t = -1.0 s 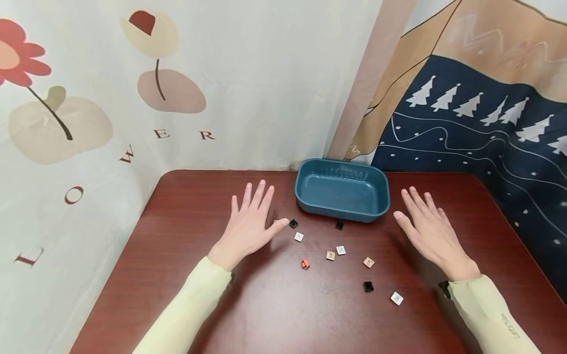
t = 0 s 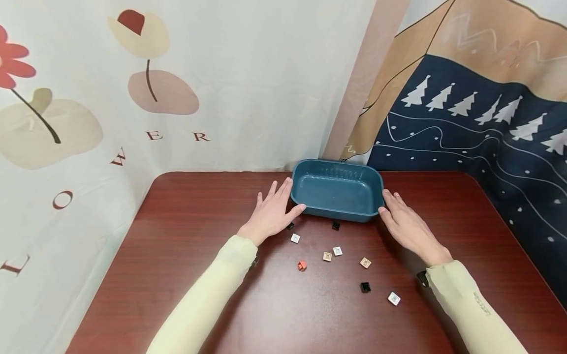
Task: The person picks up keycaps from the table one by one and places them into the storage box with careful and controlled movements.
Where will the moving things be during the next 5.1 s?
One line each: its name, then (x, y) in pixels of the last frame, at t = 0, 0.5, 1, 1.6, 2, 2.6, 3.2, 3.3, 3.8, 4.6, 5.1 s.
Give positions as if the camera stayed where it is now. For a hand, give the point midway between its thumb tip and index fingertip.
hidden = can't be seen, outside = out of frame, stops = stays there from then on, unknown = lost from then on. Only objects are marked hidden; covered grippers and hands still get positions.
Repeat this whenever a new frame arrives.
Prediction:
black keycap: (336, 226) (336, 226) (336, 226) (336, 226) (336, 226) (340, 227) (360, 235) (364, 236) (381, 213) (367, 191) (355, 191)
right hand: (375, 200) (368, 198) (373, 201) (355, 229) (333, 240) (335, 237) (353, 239) (356, 238) (370, 214) (357, 191) (345, 191)

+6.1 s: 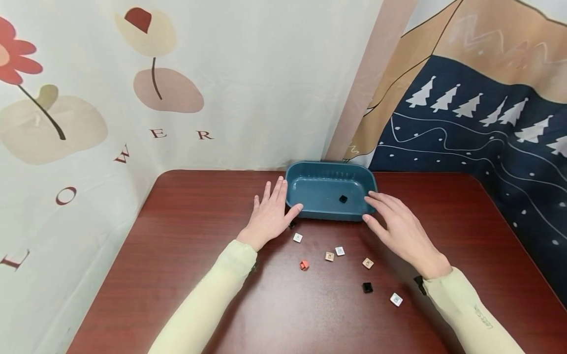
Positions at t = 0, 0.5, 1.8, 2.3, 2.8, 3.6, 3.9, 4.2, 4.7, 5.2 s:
white keycap: (396, 299) (396, 299) (396, 299) (395, 274) (390, 246) (366, 202) (358, 192) (354, 190) (354, 194) (350, 200)
right hand: (358, 209) (369, 238) (384, 305) (384, 278) (379, 250) (357, 205) (348, 194) (344, 191) (343, 195) (340, 201)

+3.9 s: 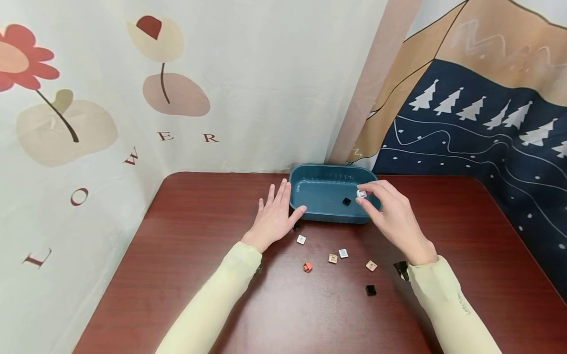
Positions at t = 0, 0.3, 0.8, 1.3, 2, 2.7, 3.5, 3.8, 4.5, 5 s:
white keycap: (361, 194) (357, 192) (358, 196) (353, 201) (354, 210) stops
right hand: (351, 195) (347, 193) (347, 196) (344, 203) (353, 209) (362, 243) (360, 270) (359, 274) (363, 274) (365, 274)

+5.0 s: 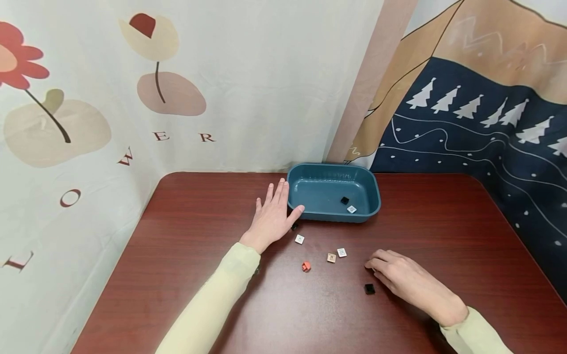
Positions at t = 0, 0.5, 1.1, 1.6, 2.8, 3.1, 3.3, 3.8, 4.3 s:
tan keycap: (372, 268) (375, 254) (372, 228) (365, 212) (343, 200) (341, 199) (340, 200) (338, 209) (338, 209)
right hand: (363, 273) (366, 256) (362, 230) (356, 215) (333, 201) (331, 200) (330, 200) (339, 197) (362, 205)

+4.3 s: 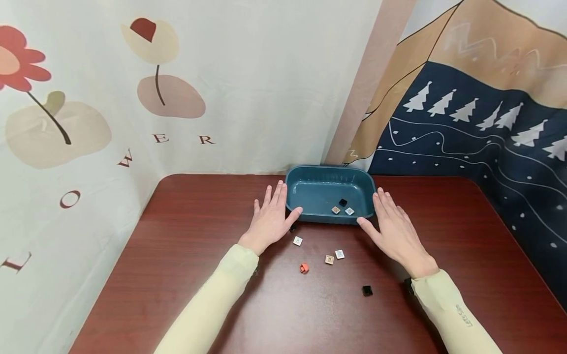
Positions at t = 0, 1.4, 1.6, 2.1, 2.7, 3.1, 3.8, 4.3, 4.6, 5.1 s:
gray keycap: hidden (277, 227) (277, 227) hidden hidden hidden (287, 196) (298, 198) hidden hidden

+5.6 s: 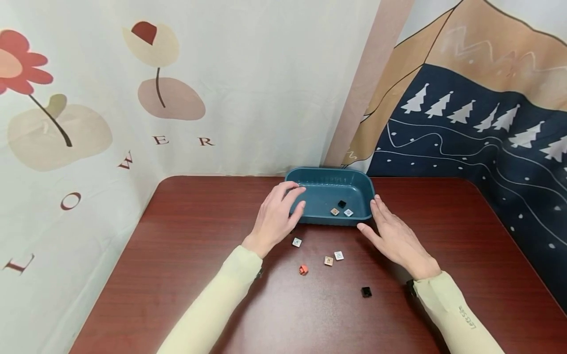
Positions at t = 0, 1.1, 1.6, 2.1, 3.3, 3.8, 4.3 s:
black keycap: hidden hidden (289, 233) hidden (291, 223) (301, 219) (306, 201)
left hand: (297, 197) (285, 242) (279, 241) (268, 242) (283, 233) (296, 223) (304, 205)

